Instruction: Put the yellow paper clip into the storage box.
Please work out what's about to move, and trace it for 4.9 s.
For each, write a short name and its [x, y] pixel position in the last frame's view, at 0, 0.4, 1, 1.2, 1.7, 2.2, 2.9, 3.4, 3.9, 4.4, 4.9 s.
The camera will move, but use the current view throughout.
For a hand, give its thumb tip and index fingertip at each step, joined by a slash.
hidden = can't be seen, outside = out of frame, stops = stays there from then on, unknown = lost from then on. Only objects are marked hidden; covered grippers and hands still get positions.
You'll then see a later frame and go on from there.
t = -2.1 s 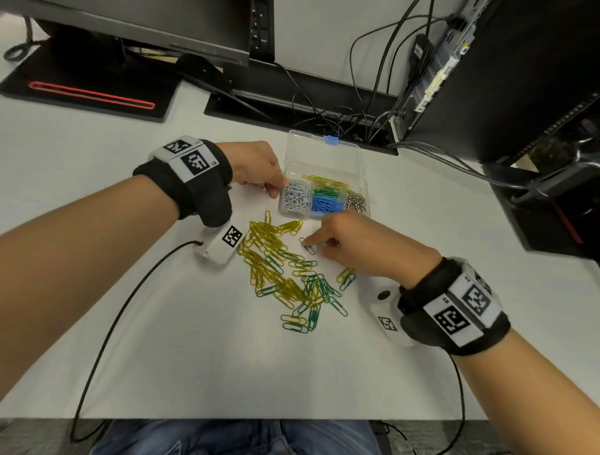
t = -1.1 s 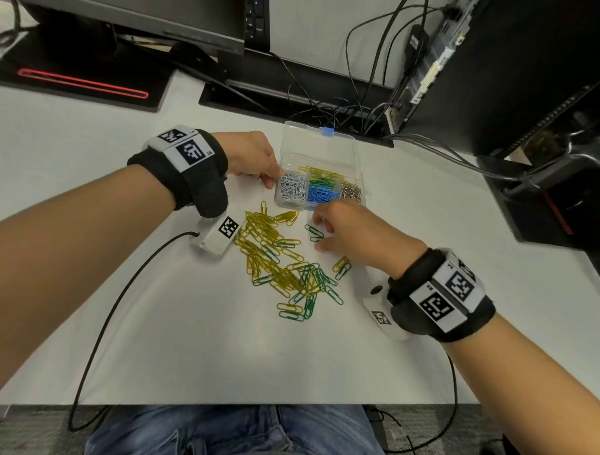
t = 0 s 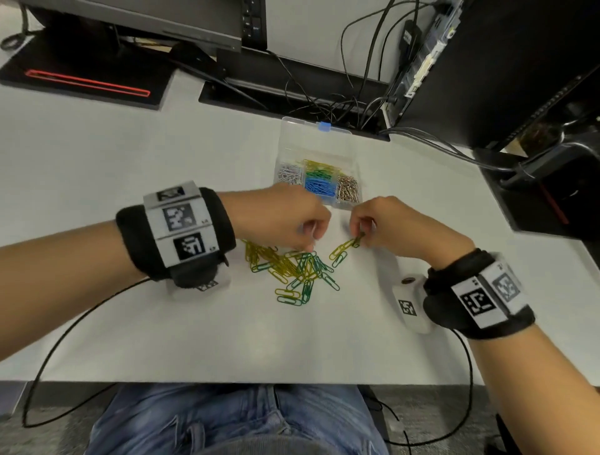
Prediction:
green paper clip: hidden [340, 258] [340, 258] [340, 258] [343, 257] [347, 205] [350, 162] hidden hidden hidden hidden
left hand: [316, 249]/[320, 242] [311, 235]/[320, 225] [318, 262]/[321, 264] [317, 254]/[314, 256] [309, 284]/[323, 292] [304, 286]/[309, 287] [326, 164]/[327, 160] [292, 184]/[293, 178] [282, 218]/[292, 224] [275, 223]/[288, 226] [271, 216]/[283, 209]
right hand: [364, 239]/[354, 237] [351, 237]/[350, 237] [363, 221]/[350, 219] [364, 226]/[358, 227] [350, 258]/[339, 256] [347, 200]/[348, 200] [353, 158]/[356, 159] [326, 166]/[321, 161] [325, 213]/[297, 202] [317, 217]/[309, 211] [322, 211]/[312, 215]

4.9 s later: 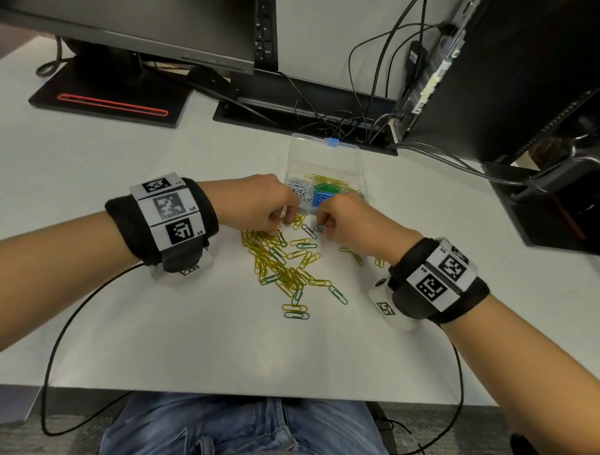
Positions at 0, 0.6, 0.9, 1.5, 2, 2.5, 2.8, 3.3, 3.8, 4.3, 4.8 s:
left hand: [280, 229]/[291, 222] [280, 233]/[288, 234] [276, 235]/[278, 235] [274, 235]/[277, 237] [292, 198]/[294, 199] [328, 170]/[331, 169] [319, 177]/[320, 170] [285, 264]/[301, 247] [285, 262]/[277, 252] [271, 235]/[272, 237] [282, 200]/[288, 203]
right hand: [330, 225]/[320, 228] [316, 231]/[314, 232] [325, 233]/[327, 239] [330, 184]/[329, 182] [309, 251]/[310, 245] [334, 225]/[335, 234] [344, 178]/[340, 182] [324, 293]/[318, 275] [343, 282]/[343, 277] [306, 233]/[291, 234] [305, 237]/[309, 241]

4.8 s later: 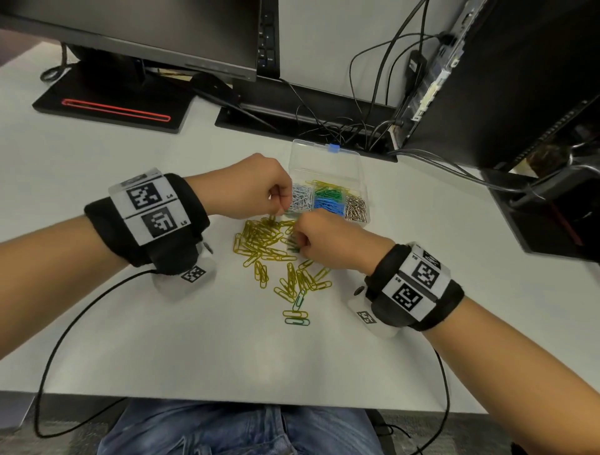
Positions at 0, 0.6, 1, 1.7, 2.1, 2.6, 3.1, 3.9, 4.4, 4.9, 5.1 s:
bunch of yellow paper clips: hidden hidden hidden hidden hidden hidden hidden [288, 246] [286, 256] [309, 241] [330, 219]
green paper clip: [297, 322] [297, 322] [297, 322] [297, 322] [312, 298] hidden hidden hidden hidden hidden hidden
left hand: [284, 205]/[289, 208] [312, 176]/[317, 176] [304, 306]/[298, 285] [289, 277]/[280, 263] [310, 324]/[291, 293] [290, 289]/[287, 295] [322, 173]/[323, 174] [267, 261]/[279, 235] [264, 208]/[269, 188] [289, 194]/[287, 181] [289, 182]/[284, 180]
right hand: [306, 243]/[309, 247] [340, 185]/[340, 187] [332, 239]/[334, 229] [316, 294]/[299, 300] [320, 295]/[320, 288] [325, 280]/[324, 284] [337, 191]/[340, 186] [309, 250]/[297, 239] [295, 257]/[271, 242] [310, 244]/[306, 235] [331, 220]/[327, 208]

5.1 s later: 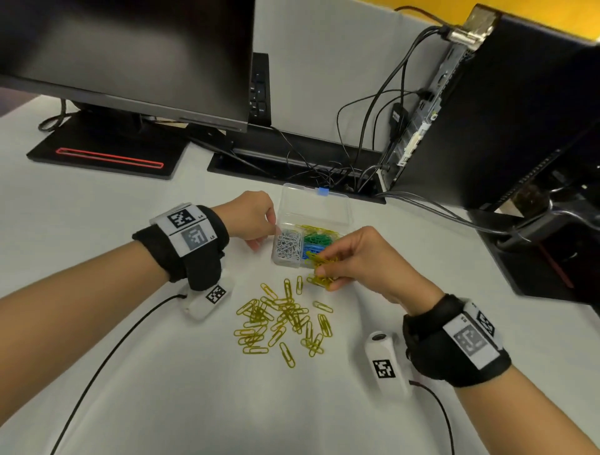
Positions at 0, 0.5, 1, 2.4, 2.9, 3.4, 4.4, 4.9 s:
bunch of yellow paper clips: [319, 269] [309, 205] [315, 226] hidden hidden hidden hidden hidden
bunch of yellow paper clips: hidden hidden hidden hidden hidden hidden [282, 303] [313, 292]
left hand: [279, 228]/[273, 226] [282, 218]/[274, 228] [282, 220]/[274, 228] [263, 204]/[260, 196] [252, 205]/[256, 206] [293, 201]/[296, 207] [263, 315]/[273, 277] [263, 313]/[267, 284]
right hand: [319, 271]/[315, 258] [308, 209]/[309, 204] [322, 217]/[322, 213] [319, 210]/[298, 199] [321, 209]/[308, 211] [335, 245]/[329, 242] [281, 314]/[275, 294] [308, 281]/[303, 276]

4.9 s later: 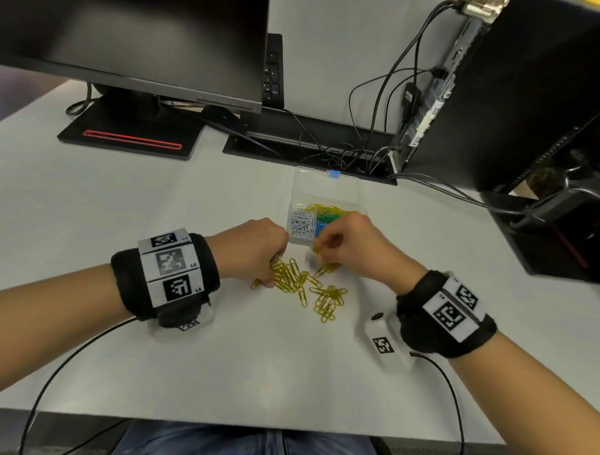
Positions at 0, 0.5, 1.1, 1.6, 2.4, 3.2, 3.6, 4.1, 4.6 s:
clear plastic storage box: [328, 212] [328, 212] [329, 214] [317, 220] stops
bunch of yellow paper clips: [325, 264] [343, 198] hidden hidden hidden hidden hidden hidden hidden
bunch of yellow paper clips: [279, 269] [291, 269] [292, 225] hidden hidden hidden hidden hidden hidden
bunch of yellow paper clips: hidden hidden hidden hidden [306, 290] [326, 292] [334, 205] hidden hidden
left hand: [278, 283]/[281, 257] [282, 272]/[285, 270] [290, 227]/[295, 225] [308, 211]/[310, 199] [279, 259]/[281, 263] [279, 210]/[280, 213] [278, 212]/[279, 214] [277, 212]/[279, 214] [279, 256]/[272, 242]
right hand: [320, 253]/[316, 249] [338, 192]/[334, 188] [350, 251]/[346, 197] [339, 260]/[332, 203] [312, 299]/[315, 279] [324, 275]/[311, 277] [331, 196]/[326, 193] [331, 269]/[317, 260] [338, 280]/[333, 287]

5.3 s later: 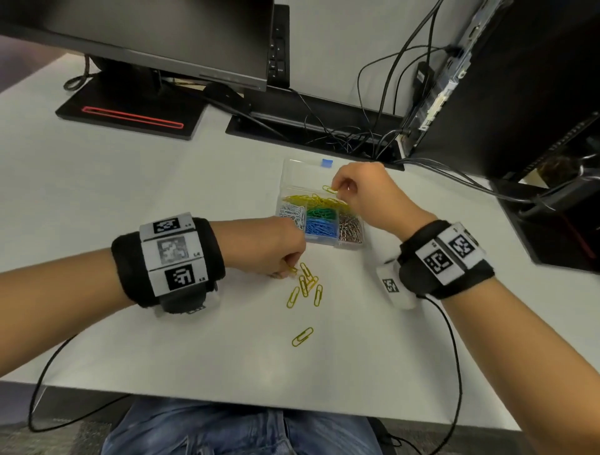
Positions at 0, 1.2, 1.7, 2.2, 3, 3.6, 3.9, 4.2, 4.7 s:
yellow paper clip: [302, 336] [302, 336] [302, 336] [302, 336] [304, 342] [323, 312] [325, 187] hidden hidden
yellow paper clip: hidden [292, 297] [292, 297] [292, 297] [305, 342] [318, 310] [320, 190] hidden hidden
left hand: [292, 265]/[288, 266] [279, 270]/[277, 269] [309, 190]/[305, 189] [299, 282]/[310, 274] [301, 330]/[322, 331] [318, 298]/[315, 295] [315, 182]/[312, 188] [314, 179]/[307, 168] [299, 149]/[284, 134]
right hand: [342, 188]/[332, 187] [315, 273]/[319, 277] [333, 197]/[336, 195] [400, 261]/[413, 252] [397, 244]/[391, 247] [356, 181]/[359, 185] [345, 175]/[347, 182] [368, 167]/[367, 168] [364, 181]/[358, 171]

